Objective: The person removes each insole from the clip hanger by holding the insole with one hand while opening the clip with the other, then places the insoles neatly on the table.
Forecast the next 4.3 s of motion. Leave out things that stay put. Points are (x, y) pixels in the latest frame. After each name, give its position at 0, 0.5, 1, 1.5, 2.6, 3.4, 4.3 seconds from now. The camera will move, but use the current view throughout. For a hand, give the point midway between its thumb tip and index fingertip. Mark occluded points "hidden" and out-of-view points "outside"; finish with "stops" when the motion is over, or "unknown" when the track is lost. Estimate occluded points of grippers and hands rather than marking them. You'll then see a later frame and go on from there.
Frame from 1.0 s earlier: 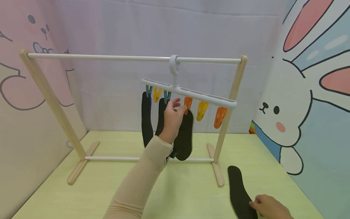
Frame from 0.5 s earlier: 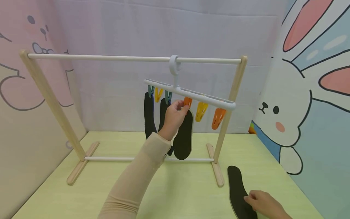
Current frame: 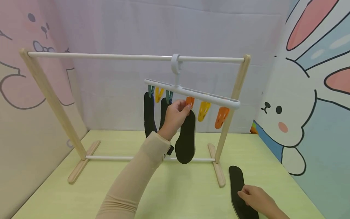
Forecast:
black insole: (186, 137) (186, 137) (186, 137) (186, 137) (198, 146) (200, 146) (185, 145)
white clip hanger with colored clips: (188, 92) (189, 92) (191, 93) (192, 92) (193, 92) (195, 93) (190, 94)
left hand: (190, 106) (192, 105) (194, 105) (196, 104) (197, 102) (198, 102) (195, 103)
right hand: (240, 196) (229, 191) (220, 188) (207, 169) (195, 164) (194, 148) (193, 144)

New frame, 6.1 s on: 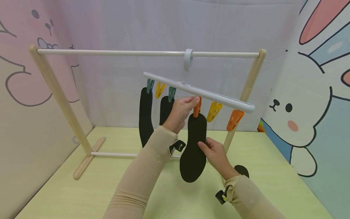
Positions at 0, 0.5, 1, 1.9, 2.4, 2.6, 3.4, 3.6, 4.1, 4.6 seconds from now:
black insole: (195, 148) (194, 150) (194, 151) (193, 152) (193, 153) stops
left hand: (199, 98) (198, 98) (197, 98) (194, 98) (194, 98) (194, 98) (195, 99) (195, 101) stops
right hand: (197, 144) (196, 145) (197, 147) (195, 149) (196, 150) (195, 151) (198, 154) stops

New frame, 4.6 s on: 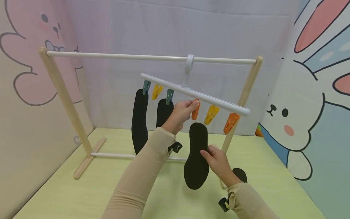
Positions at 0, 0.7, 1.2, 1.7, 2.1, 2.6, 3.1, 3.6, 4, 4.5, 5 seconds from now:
black insole: (197, 156) (203, 161) (208, 162) (210, 163) (213, 165) (215, 165) (217, 166) (220, 166) (223, 168) stops
right hand: (202, 155) (209, 160) (213, 161) (215, 162) (217, 163) (216, 161) (220, 163) (224, 163) (226, 164) stops

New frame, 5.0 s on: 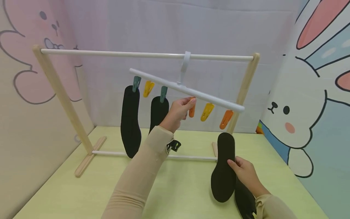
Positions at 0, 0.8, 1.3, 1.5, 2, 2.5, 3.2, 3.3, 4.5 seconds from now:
black insole: (225, 167) (227, 170) (230, 173) (231, 174) (235, 176) (237, 178) (242, 181) (243, 181) (248, 184)
right hand: (227, 163) (229, 165) (232, 168) (233, 168) (236, 168) (240, 170) (244, 171) (245, 172) (249, 172)

